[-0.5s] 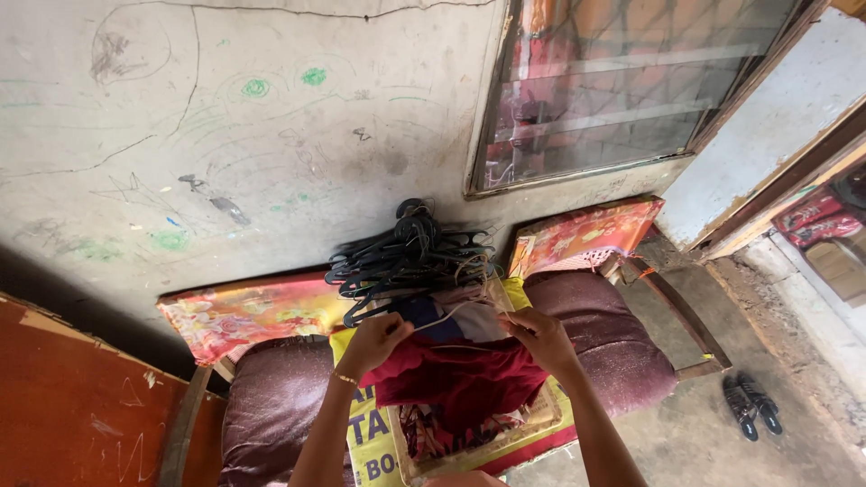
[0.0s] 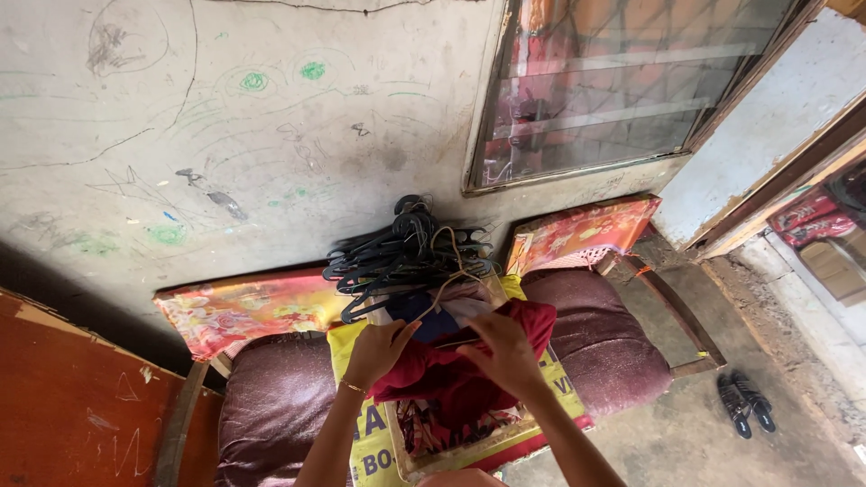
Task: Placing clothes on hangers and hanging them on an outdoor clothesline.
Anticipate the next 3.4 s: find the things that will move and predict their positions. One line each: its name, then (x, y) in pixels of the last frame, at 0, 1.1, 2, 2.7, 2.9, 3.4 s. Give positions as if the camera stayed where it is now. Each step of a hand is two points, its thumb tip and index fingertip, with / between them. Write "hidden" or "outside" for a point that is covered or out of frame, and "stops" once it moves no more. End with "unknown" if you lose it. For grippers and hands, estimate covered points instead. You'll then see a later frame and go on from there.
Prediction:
dark red garment: (460, 372) (446, 373) (449, 368) (444, 369) (439, 366) (448, 375)
beige wire hanger: (455, 288) (448, 300) (449, 296) (439, 288) (436, 290) (443, 297)
left hand: (414, 327)/(405, 341) (402, 338)/(389, 349) (384, 328)/(375, 328) (378, 308)/(367, 324) (382, 305)/(368, 326) (400, 324)/(390, 330)
right hand: (460, 344)/(468, 318) (434, 357)/(440, 346) (496, 322)/(497, 313) (485, 325)/(489, 324) (484, 330)/(487, 331) (490, 326)/(499, 333)

